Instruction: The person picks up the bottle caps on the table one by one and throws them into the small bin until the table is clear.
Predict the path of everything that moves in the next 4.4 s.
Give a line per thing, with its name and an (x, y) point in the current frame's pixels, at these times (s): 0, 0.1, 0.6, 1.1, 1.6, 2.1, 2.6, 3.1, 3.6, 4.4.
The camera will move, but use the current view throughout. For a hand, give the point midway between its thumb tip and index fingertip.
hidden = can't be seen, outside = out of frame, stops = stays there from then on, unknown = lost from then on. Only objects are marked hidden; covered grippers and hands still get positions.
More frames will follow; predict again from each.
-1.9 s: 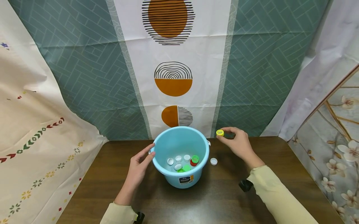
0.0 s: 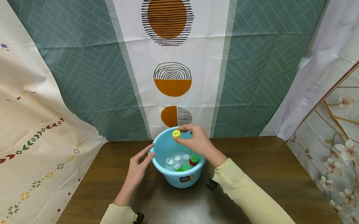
yellow bottle cap: (176, 134) (175, 135) (172, 138) (168, 169) stops
right hand: (173, 135) (172, 136) (169, 139) (172, 135) (197, 129) (214, 140) (215, 153) (212, 158) (211, 161) (213, 161)

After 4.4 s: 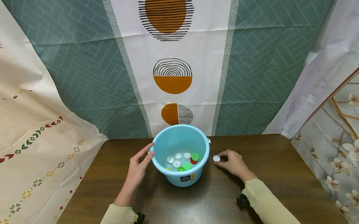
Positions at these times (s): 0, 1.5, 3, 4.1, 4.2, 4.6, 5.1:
white bottle cap: (217, 159) (228, 138) (210, 126) (182, 129) (179, 130) (173, 133) (172, 135)
right hand: (215, 160) (226, 139) (210, 127) (180, 131) (178, 131) (172, 135) (171, 137)

